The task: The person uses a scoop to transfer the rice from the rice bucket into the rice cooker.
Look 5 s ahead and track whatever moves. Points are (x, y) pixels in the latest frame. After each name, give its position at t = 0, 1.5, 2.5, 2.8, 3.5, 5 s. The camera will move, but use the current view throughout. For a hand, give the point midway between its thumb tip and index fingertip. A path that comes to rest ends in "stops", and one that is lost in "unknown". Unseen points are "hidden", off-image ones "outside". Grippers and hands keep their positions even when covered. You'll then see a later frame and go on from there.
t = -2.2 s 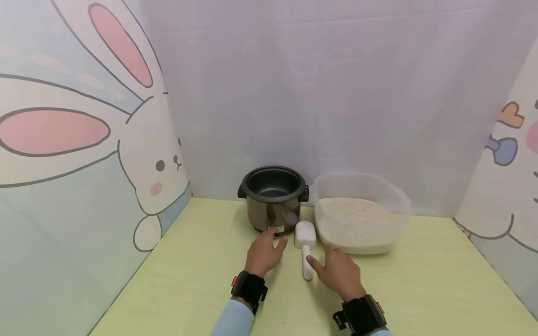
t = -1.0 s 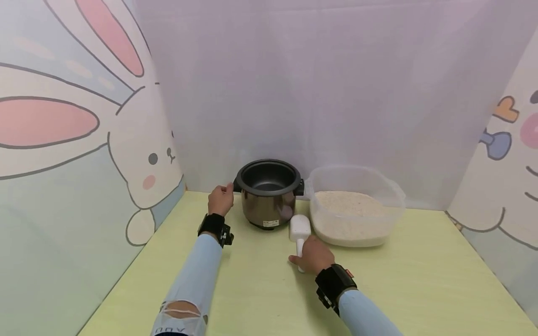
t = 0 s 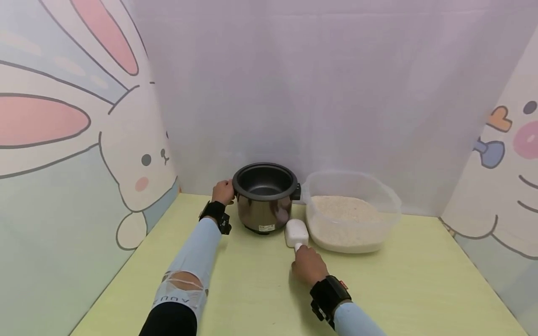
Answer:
white plastic rice scoop: (297, 240) (301, 204) (336, 185) (339, 190) (358, 200) (348, 210)
right hand: (303, 260) (318, 217) (347, 194) (351, 201) (364, 214) (355, 217)

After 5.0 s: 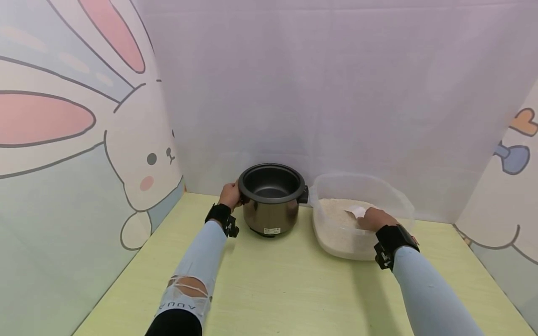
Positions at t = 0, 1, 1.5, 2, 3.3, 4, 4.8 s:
white plastic rice scoop: (357, 215) (348, 217) (346, 214) (342, 207) (344, 182) (319, 167) (304, 169)
right hand: (365, 222) (355, 221) (353, 217) (356, 212) (356, 188) (325, 177) (309, 182)

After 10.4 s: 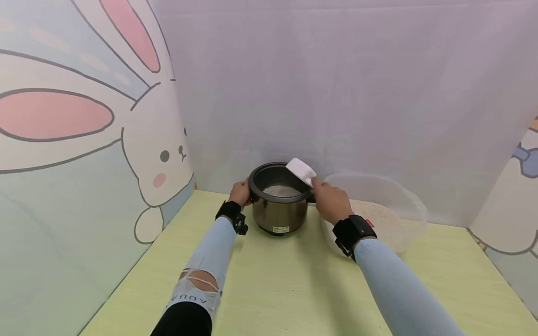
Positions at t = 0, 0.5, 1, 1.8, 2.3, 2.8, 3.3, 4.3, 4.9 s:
white plastic rice scoop: (303, 173) (313, 170) (340, 172) (367, 205) (378, 206) (362, 215) (356, 216) (350, 213) (347, 206)
right hand: (316, 188) (327, 185) (352, 190) (374, 222) (378, 223) (371, 223) (368, 221) (356, 217) (359, 210)

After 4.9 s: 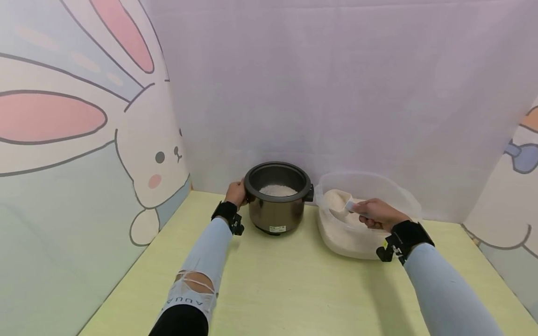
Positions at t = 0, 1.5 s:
white plastic rice scoop: (343, 204) (330, 163)
right hand: (355, 208) (336, 171)

